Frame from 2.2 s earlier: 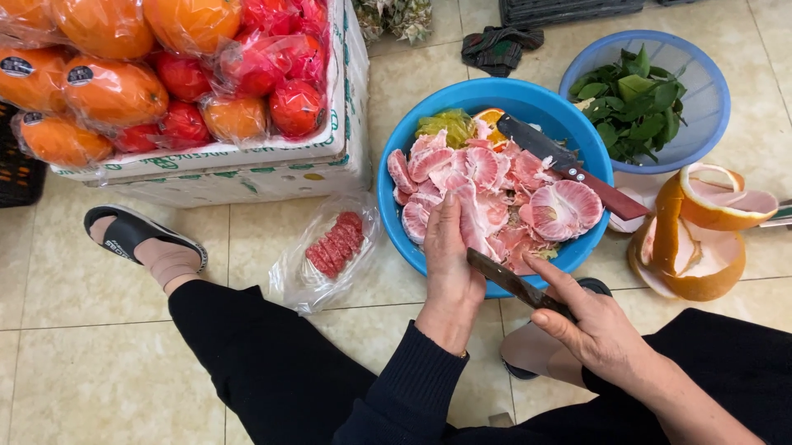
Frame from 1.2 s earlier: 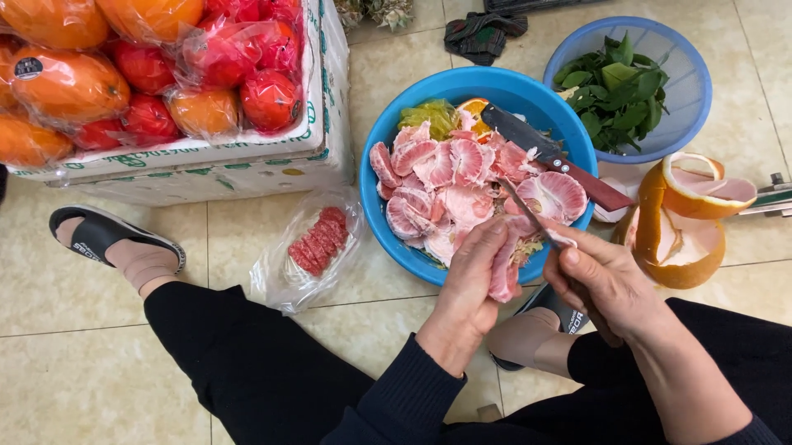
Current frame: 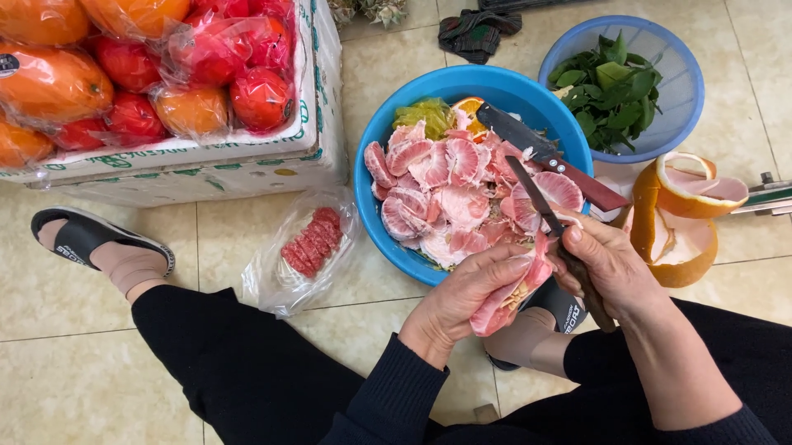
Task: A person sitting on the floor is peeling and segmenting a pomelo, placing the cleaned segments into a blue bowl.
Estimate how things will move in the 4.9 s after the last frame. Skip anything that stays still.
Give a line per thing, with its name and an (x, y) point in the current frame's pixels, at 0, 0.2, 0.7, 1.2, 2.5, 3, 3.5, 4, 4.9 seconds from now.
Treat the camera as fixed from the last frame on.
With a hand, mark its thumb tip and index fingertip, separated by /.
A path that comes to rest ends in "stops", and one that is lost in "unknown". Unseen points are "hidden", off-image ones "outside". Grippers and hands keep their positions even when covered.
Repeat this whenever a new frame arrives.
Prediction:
knife with brown wooden handle: (559, 240) (550, 237) (559, 224) (549, 231) (603, 234) (538, 218) (555, 214) (546, 211) (541, 236)
pink pomelo segment: (511, 292) (506, 288) (493, 260) (505, 262) (449, 222) (493, 224) (482, 230) (491, 234) (481, 226)
left hand: (518, 264)/(536, 257) (514, 254)/(524, 263) (480, 221)/(491, 233) (488, 224)/(498, 235) (413, 213)/(451, 208) (476, 233)/(468, 200) (448, 213)/(472, 204) (507, 206)/(496, 205) (471, 212)/(450, 215)
right hand: (569, 227)/(554, 247) (560, 221)/(534, 224) (529, 245)/(566, 163) (523, 255)/(557, 173) (568, 251)/(592, 196) (499, 256)/(550, 180) (534, 254)/(554, 171) (531, 242)/(546, 173) (507, 254)/(517, 184)

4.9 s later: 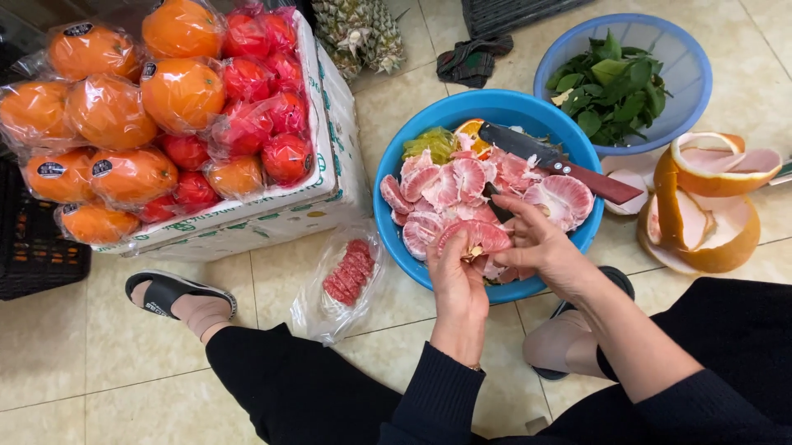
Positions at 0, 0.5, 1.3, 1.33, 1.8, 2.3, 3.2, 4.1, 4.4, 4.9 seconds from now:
pink pomelo segment: (473, 240) (501, 239) (506, 244) (506, 244) (489, 246) (498, 250) (504, 249) (514, 241) (500, 247) (498, 243)
left hand: (461, 229)/(445, 233) (486, 237)/(475, 233) (510, 247)/(500, 228) (509, 247)/(500, 230) (504, 257)/(490, 228) (492, 258)/(489, 232) (500, 260)/(499, 228) (506, 259)/(504, 227) (510, 272)/(499, 235) (507, 261)/(498, 244)
right hand: (497, 262)/(500, 197) (512, 239)/(519, 188) (527, 232)/(530, 185) (526, 232)/(528, 187) (512, 241)/(493, 233) (525, 237)/(514, 220) (537, 216)/(525, 212) (556, 202)/(544, 199) (534, 210)/(527, 203) (541, 204)/(529, 200)

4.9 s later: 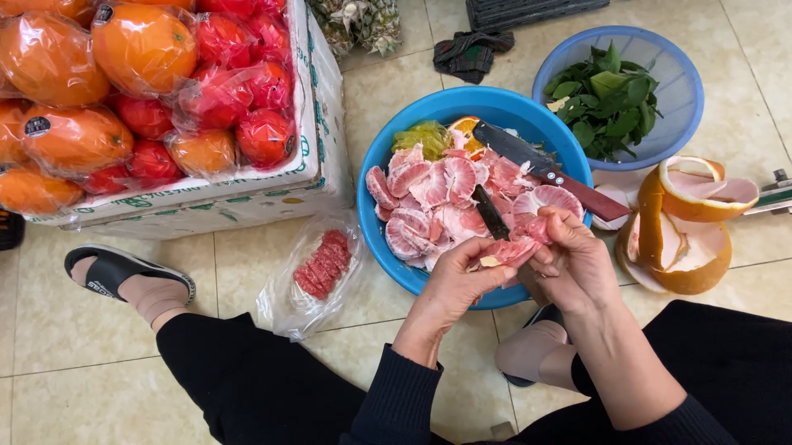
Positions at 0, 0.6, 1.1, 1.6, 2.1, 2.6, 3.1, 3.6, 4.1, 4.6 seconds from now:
pink pomelo segment: (506, 252) (440, 264) (441, 252) (408, 244) (415, 253) (429, 253) (479, 236) (484, 252) (473, 249) (467, 246)
small piece of pink pomelo flesh: (531, 227) (604, 181) hidden hidden hidden hidden hidden hidden hidden hidden
left hand: (515, 273)/(506, 253) (446, 270)/(445, 260) (443, 267)/(436, 237) (405, 249)/(393, 229) (404, 258)/(407, 237) (418, 256)/(419, 234) (481, 255)/(466, 217) (460, 231)/(469, 220) (435, 227)/(449, 219) (482, 258)/(442, 202)
right hand: (555, 216)/(543, 210) (621, 192)/(618, 174) (649, 329)/(650, 299) (446, 364)/(443, 360) (469, 396)/(468, 393) (441, 380)/(436, 376) (489, 242)/(494, 238) (502, 234)/(506, 234) (499, 238)/(502, 241) (522, 234)/(504, 177)

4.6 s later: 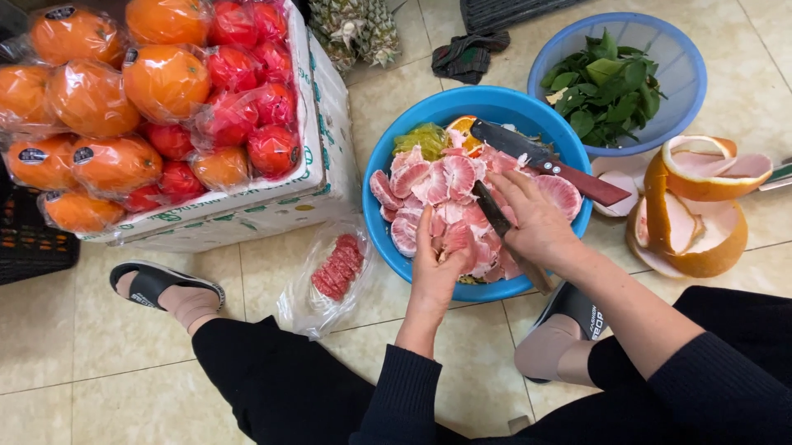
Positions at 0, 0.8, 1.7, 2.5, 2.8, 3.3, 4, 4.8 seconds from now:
pink pomelo segment: (455, 244) (467, 243) (466, 248) (483, 250) (480, 248) (489, 250) (480, 245) (478, 227)
left hand: (469, 253)/(429, 204) (475, 254)/(438, 199) (468, 262)/(428, 205) (482, 251)/(446, 195) (474, 251)/(425, 201) (481, 249)/(466, 231) (489, 250)/(468, 235) (485, 220)/(480, 214)
right hand: (511, 229)/(488, 175) (477, 245)/(466, 224) (470, 252)/(455, 219) (488, 207)/(481, 215) (463, 248)/(465, 224) (489, 212)/(492, 207) (470, 220)/(475, 208) (499, 188)/(495, 179)

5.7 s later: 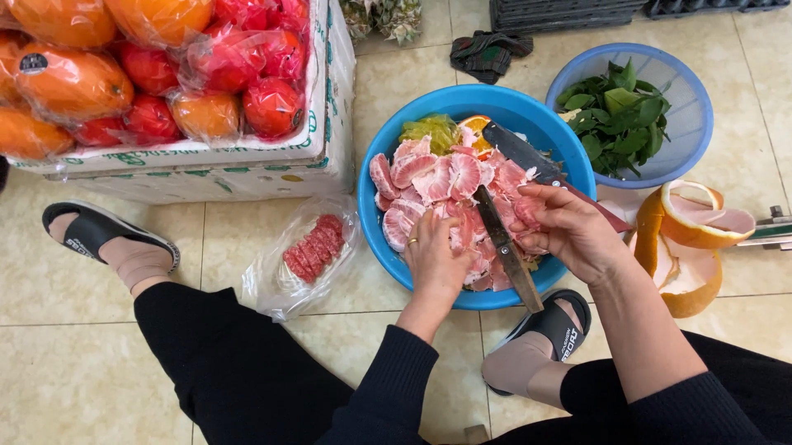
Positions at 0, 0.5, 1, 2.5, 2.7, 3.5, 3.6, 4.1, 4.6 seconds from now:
left hand: (479, 256)/(459, 223) (449, 256)/(445, 256) (431, 284)/(430, 281) (343, 88)/(330, 70) (300, 98)/(291, 81) outside outside (432, 406)/(440, 363) (425, 382)/(431, 350)
right hand: (540, 214)/(527, 188) (540, 227)/(532, 201) (543, 377)/(542, 367) unknown

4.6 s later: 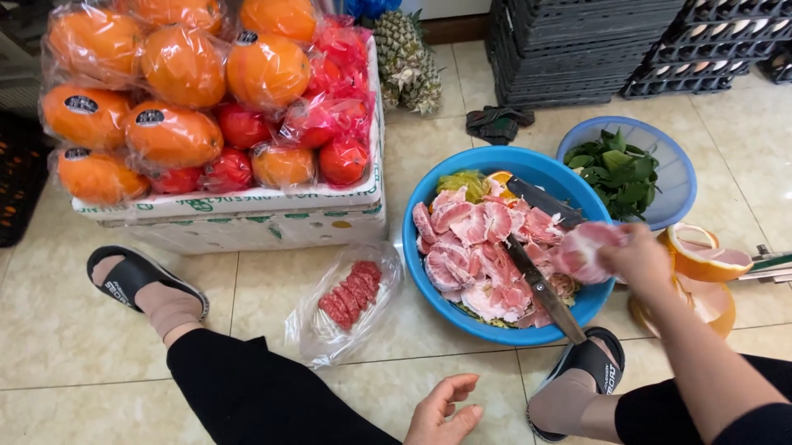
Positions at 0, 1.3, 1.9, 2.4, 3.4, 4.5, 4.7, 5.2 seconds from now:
knife with brown wooden handle: (542, 288) (544, 292) (557, 282) (567, 302) (560, 293) (578, 277) stops
large round peeled pomelo chunk: (589, 252) (473, 181) stops
pomelo segment with white membrane: hidden hidden (453, 257) (453, 257) (453, 257) (453, 257) (453, 258) (487, 253)
left hand: (476, 414)/(474, 384) (469, 376)/(473, 367) (466, 370)/(470, 361) (466, 370)/(471, 362) (457, 359)/(457, 347) (459, 355)/(461, 344) (460, 354)/(463, 343) (467, 352)/(470, 342)
right hand: (604, 255)/(622, 233) (536, 288)/(540, 247) (567, 301)/(566, 268) (582, 328)/(574, 291) (572, 318)/(570, 284) (507, 265)/(505, 261) (456, 290)/(467, 275) (498, 263)/(492, 254)

